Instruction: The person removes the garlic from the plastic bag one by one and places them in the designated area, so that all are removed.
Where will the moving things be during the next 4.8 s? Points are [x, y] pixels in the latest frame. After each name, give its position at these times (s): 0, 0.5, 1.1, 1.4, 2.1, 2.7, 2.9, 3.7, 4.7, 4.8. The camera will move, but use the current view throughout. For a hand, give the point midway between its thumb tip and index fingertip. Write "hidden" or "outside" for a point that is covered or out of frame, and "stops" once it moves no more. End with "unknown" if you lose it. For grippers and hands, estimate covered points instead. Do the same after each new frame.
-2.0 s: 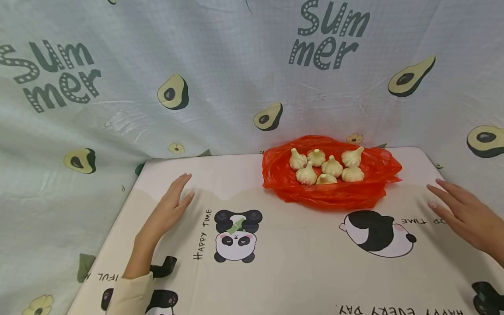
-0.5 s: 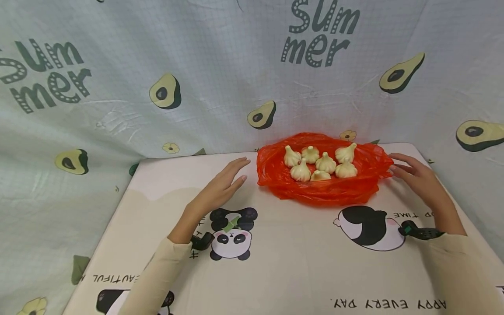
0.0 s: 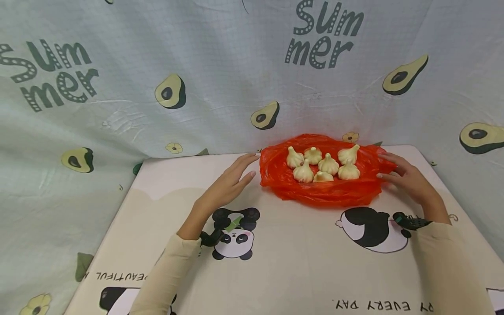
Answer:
left hand: [255, 166] [262, 166] [266, 165] [268, 165] [276, 160] [289, 159] [291, 158] [293, 154] stops

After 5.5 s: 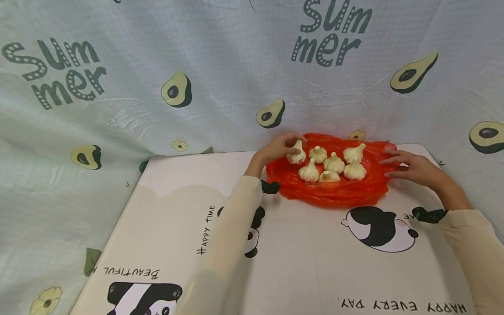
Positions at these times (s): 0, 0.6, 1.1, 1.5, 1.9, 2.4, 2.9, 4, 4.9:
white garlic bulb: [296, 153] [288, 151] [279, 156] [271, 160] [264, 162] [253, 163] [244, 164] [232, 169] [216, 169]
left hand: [300, 147] [292, 149] [283, 156] [274, 160] [267, 162] [255, 164] [246, 163] [231, 167] [215, 166]

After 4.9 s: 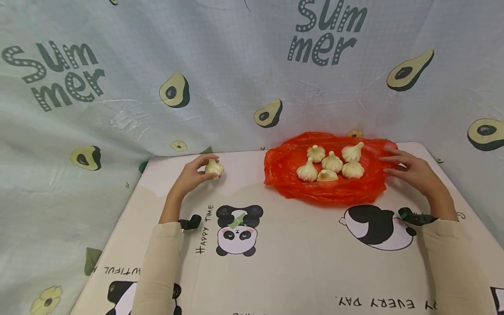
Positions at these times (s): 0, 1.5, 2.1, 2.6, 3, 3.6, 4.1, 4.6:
white garlic bulb: [213, 169] [199, 165] stops
left hand: [213, 166] [198, 163] [199, 153] [208, 149] [218, 151] [233, 157] [244, 159] [254, 157]

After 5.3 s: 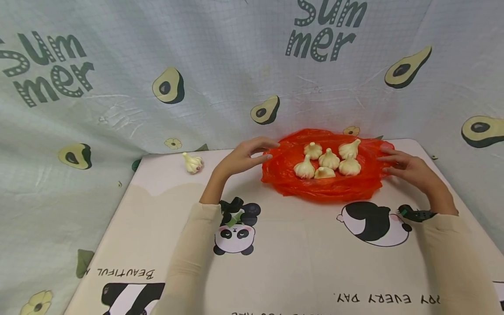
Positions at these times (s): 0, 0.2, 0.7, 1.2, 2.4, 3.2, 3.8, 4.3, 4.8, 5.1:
white garlic bulb: [304, 169] [304, 169] [304, 169] [304, 169] [305, 169] [292, 166] [284, 161] [277, 163] [271, 163] [267, 165]
left hand: [272, 154] [277, 152] [290, 150] [298, 158] [306, 162] [297, 160] [291, 153] [284, 157] [277, 158] [272, 160]

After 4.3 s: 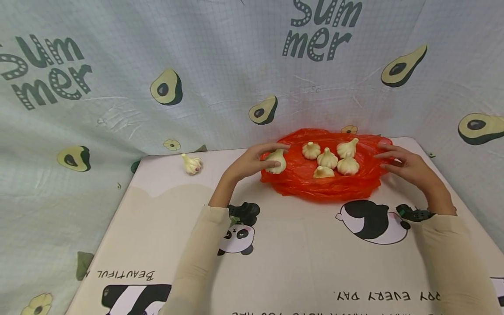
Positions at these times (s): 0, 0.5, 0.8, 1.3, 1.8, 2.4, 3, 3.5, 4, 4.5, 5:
white garlic bulb: [275, 163] [269, 163] [265, 165] [253, 165] [242, 164] [226, 160] [222, 161] [219, 163] [217, 164] [213, 164] [211, 166]
left hand: [282, 157] [275, 158] [270, 160] [259, 162] [246, 159] [229, 154] [223, 155] [219, 155] [217, 157] [212, 156] [210, 157]

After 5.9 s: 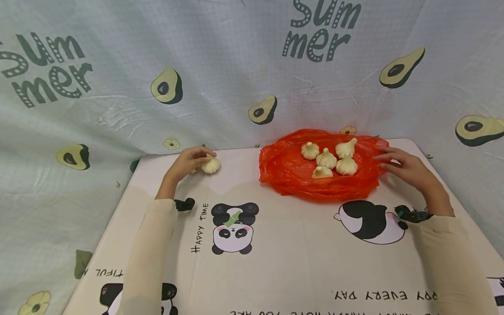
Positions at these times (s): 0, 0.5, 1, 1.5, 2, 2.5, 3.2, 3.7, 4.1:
left hand: [209, 157] [208, 155] [207, 154] [207, 151] [215, 149] [229, 154] [250, 157] [267, 161] [277, 162]

